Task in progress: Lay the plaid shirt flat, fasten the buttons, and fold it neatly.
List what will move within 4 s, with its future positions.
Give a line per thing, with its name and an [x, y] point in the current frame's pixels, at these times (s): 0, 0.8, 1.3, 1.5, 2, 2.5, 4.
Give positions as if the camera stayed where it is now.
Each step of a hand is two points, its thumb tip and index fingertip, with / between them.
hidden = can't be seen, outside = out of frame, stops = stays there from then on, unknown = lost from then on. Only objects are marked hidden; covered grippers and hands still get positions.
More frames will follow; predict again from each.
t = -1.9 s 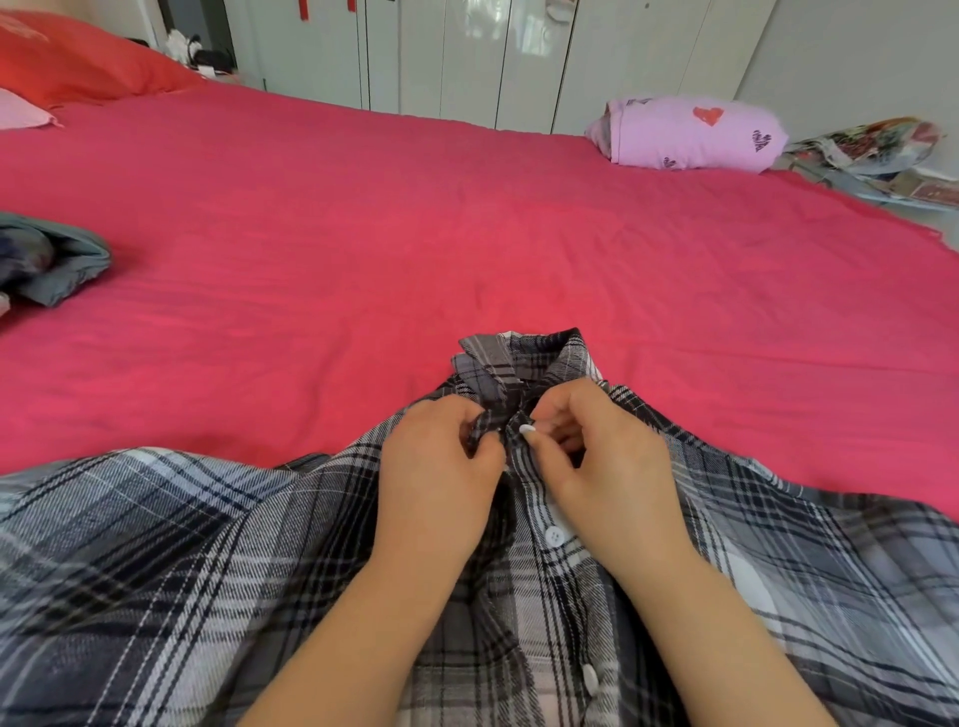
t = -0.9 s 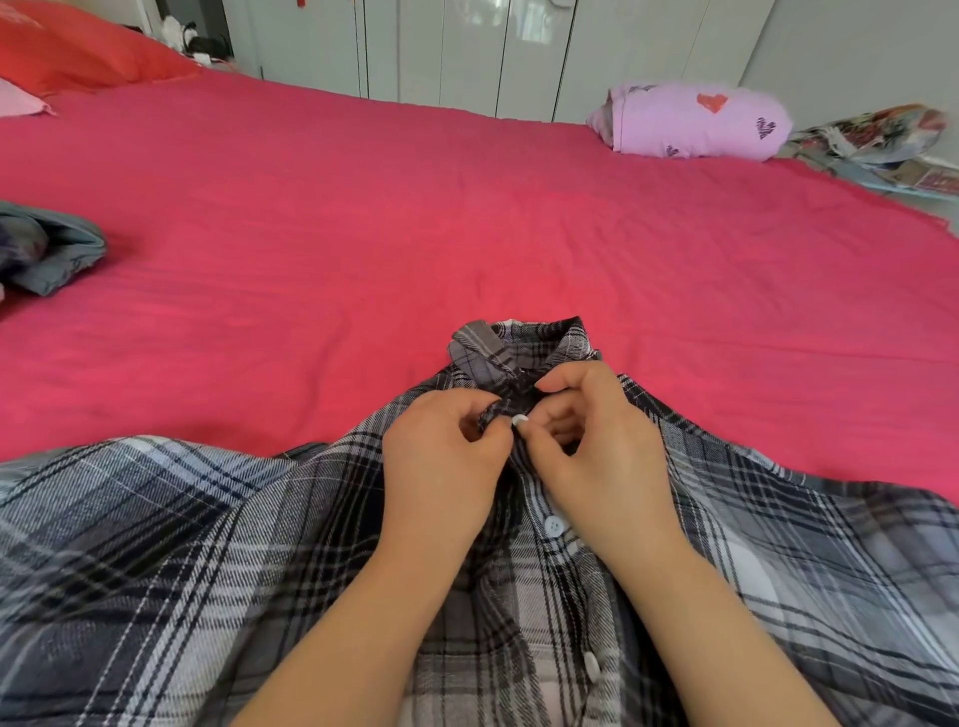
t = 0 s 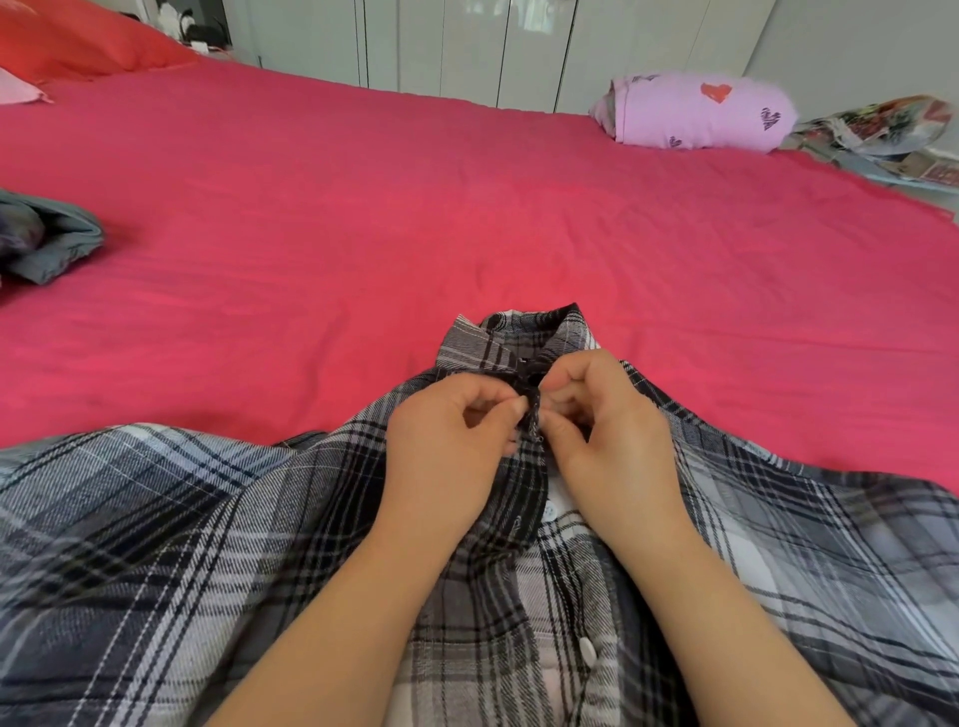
black and grey plaid shirt: [521, 597] [525, 599] [525, 599] [525, 599] [519, 600] [536, 622] [547, 633]
left hand: [521, 397]/[531, 400] [523, 424]/[531, 420] [529, 406]/[535, 411] [533, 406]/[539, 415] [509, 405]/[518, 408] [577, 505]/[537, 473] [539, 465]/[555, 481]
right hand: [540, 413]/[541, 390] [530, 408]/[552, 390] [537, 415]/[556, 386] [536, 424]/[560, 384] [522, 409]/[546, 363] [556, 482]/[551, 481] [532, 509]/[541, 513]

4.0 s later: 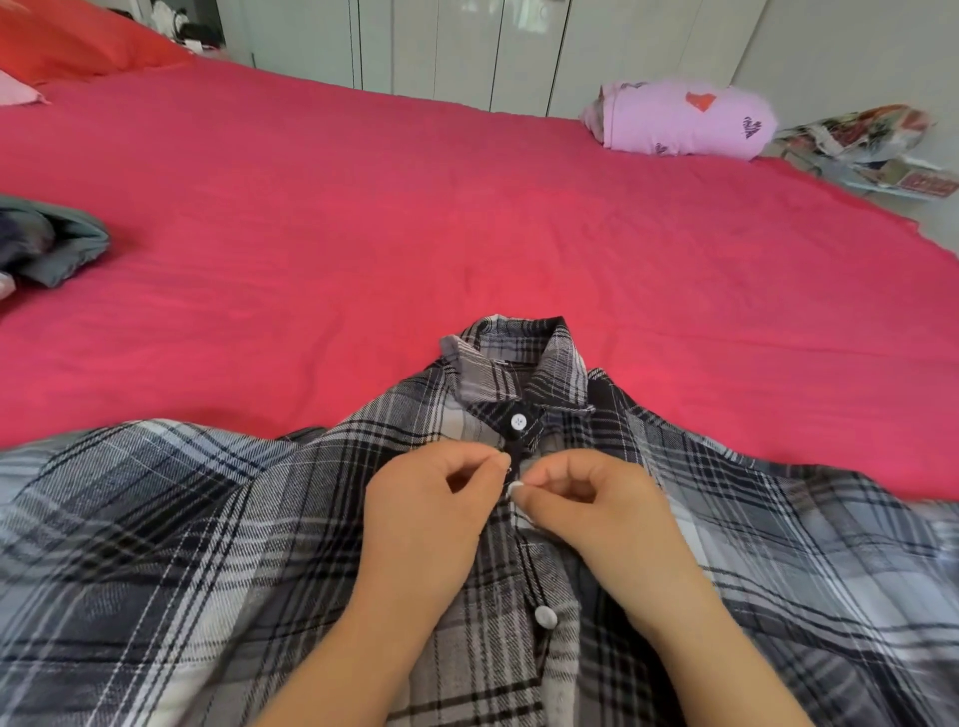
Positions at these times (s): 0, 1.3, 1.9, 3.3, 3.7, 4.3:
left hand: [512, 454]/[524, 466] [532, 477]/[543, 479] [534, 481]/[546, 473] [537, 502]/[548, 499] [538, 503]/[549, 495] [540, 506]/[552, 503]
right hand: [506, 492]/[514, 495] [522, 509]/[532, 488] [527, 481]/[530, 467] [524, 499]/[523, 463] [524, 510]/[518, 473] [525, 514]/[515, 476]

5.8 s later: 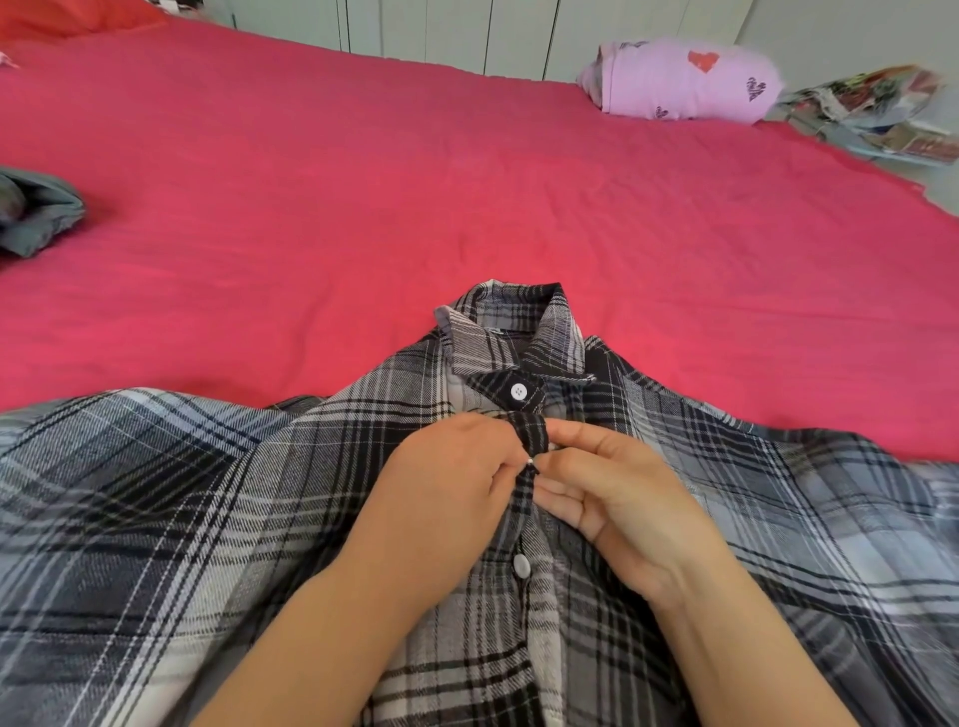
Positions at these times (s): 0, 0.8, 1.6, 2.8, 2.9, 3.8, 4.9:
black and grey plaid shirt: [509, 565] [510, 573] [508, 576] [510, 613] [511, 612] [509, 630] [528, 638]
left hand: [519, 460]/[521, 482] [520, 457]/[527, 450] [522, 447]/[535, 427] [497, 558]/[498, 573] [485, 560]/[490, 583] [506, 551]/[508, 547] [531, 589]/[517, 550]
right hand: [517, 463]/[510, 428] [511, 472]/[517, 428] [515, 462]/[533, 427] [531, 619]/[525, 600] [532, 592]/[531, 586] [513, 599]/[517, 590] [524, 578]/[521, 586]

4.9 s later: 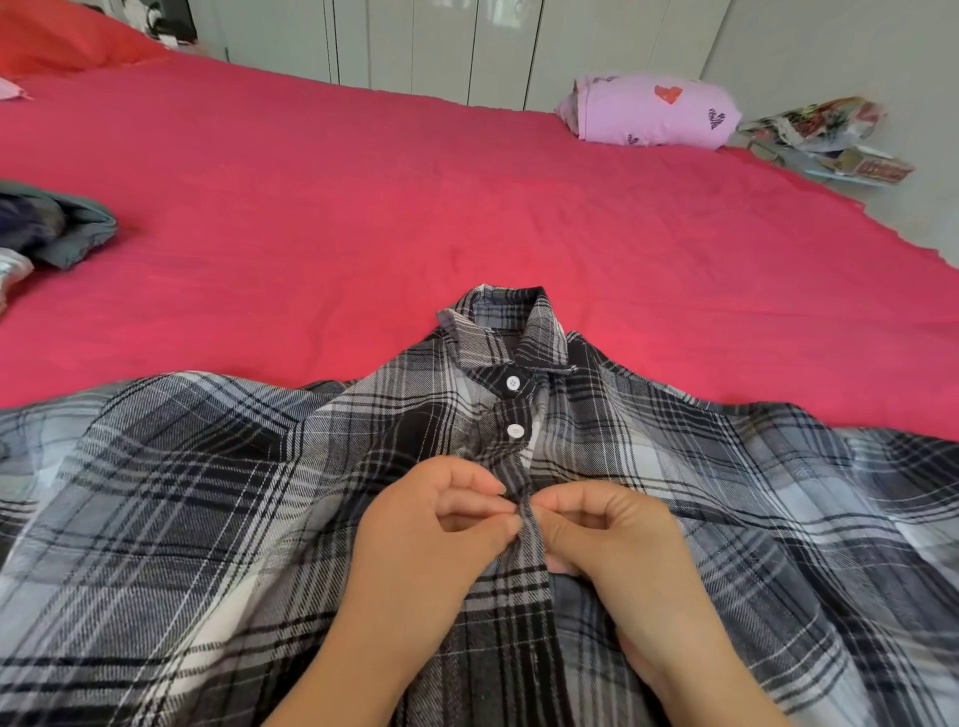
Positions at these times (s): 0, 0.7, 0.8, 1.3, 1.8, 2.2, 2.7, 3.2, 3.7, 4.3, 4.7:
black and grey plaid shirt: [521, 555] [530, 565] [533, 566] [532, 565] [517, 575] [528, 609] [511, 680] [489, 671] [507, 685] stops
left hand: [523, 519]/[511, 486] [537, 521]/[540, 509] [544, 518]/[548, 511] [545, 516]/[546, 497] [503, 509]/[500, 485] [544, 542]/[525, 553] [486, 680]/[468, 681] [456, 662]/[471, 626] [487, 663]/[493, 626] [497, 642]/[498, 697] [507, 650]/[492, 641]
right hand: [517, 513]/[516, 514] [510, 506]/[514, 528] [515, 509]/[519, 526] [529, 514]/[524, 510] [516, 520]/[512, 489] [552, 593]/[564, 567] [493, 714]/[491, 641] [486, 657]/[486, 628] [514, 678]/[520, 686] [516, 677]/[519, 682] [520, 679]/[520, 671]

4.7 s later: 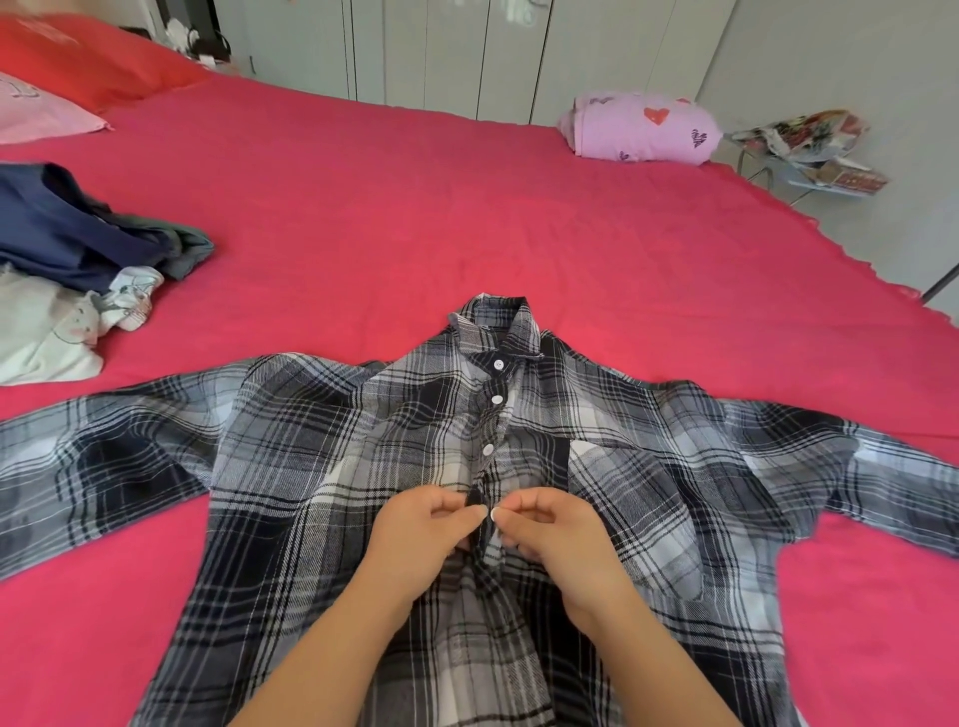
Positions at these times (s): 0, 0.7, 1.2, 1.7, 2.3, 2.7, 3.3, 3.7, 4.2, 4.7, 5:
black and grey plaid shirt: [485, 517] [493, 516] [497, 518] [496, 516] [498, 513] [502, 513] [502, 513] [508, 513] [506, 512] [502, 513] [500, 517]
left hand: [485, 501]/[478, 502] [480, 487]/[479, 441] [493, 498]/[491, 443] [483, 502]/[480, 459] [488, 500]/[477, 470] [502, 501]/[486, 476] [504, 511]/[499, 481] [504, 498]/[507, 509] [495, 490]/[498, 507] [491, 488]/[499, 494] [496, 491]/[496, 498]
right hand: [492, 515]/[492, 510] [494, 514]/[493, 511] [496, 514]/[495, 513] [498, 508]/[501, 504] [499, 507]/[501, 502] [503, 510]/[504, 499] [503, 505]/[514, 498] [514, 499]/[517, 477] [512, 515]/[516, 471] [512, 507]/[506, 480] [517, 495]/[517, 478]

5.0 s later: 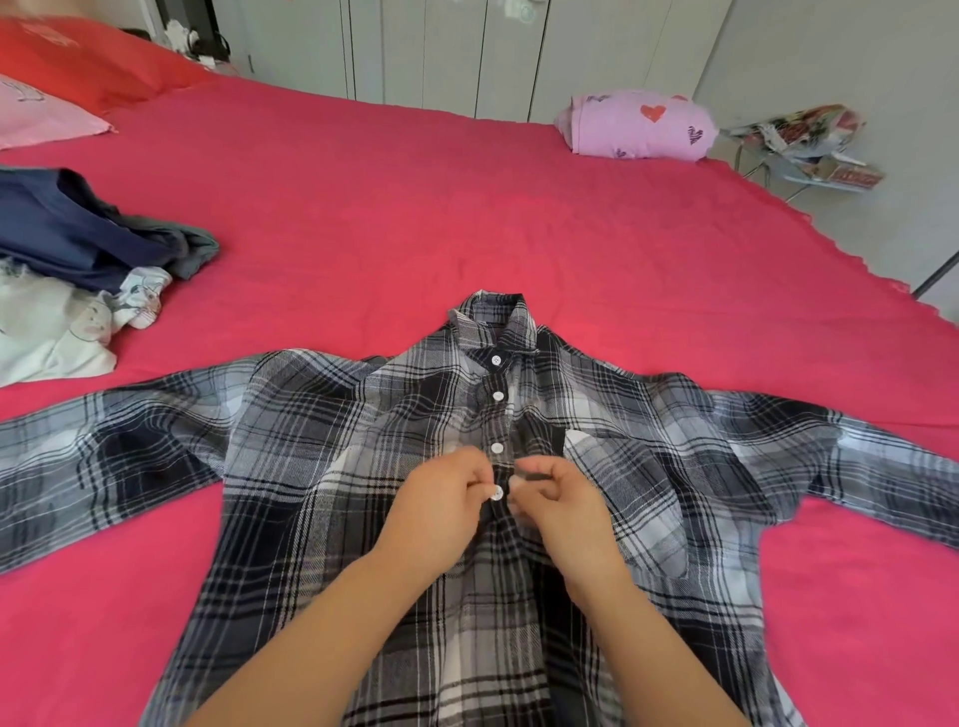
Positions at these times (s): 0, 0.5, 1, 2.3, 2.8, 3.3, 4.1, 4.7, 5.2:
black and grey plaid shirt: [496, 501] [498, 530] [481, 539] [509, 554] [504, 557] [502, 554] [501, 550] stops
left hand: [492, 477]/[492, 483] [506, 557]/[494, 543] [465, 566]/[457, 563] [510, 594]/[517, 563] [504, 611]/[503, 572] [507, 597]/[511, 573] [486, 591]/[501, 564] [502, 575]/[502, 539] [486, 578]/[489, 562]
right hand: [512, 480]/[513, 464] [521, 602]/[489, 602] [494, 590]/[487, 550] [517, 612]/[517, 612] [508, 603]/[507, 605] [504, 605]/[503, 604] [508, 602]/[511, 597] [505, 577]/[508, 572] [510, 586]/[515, 553]

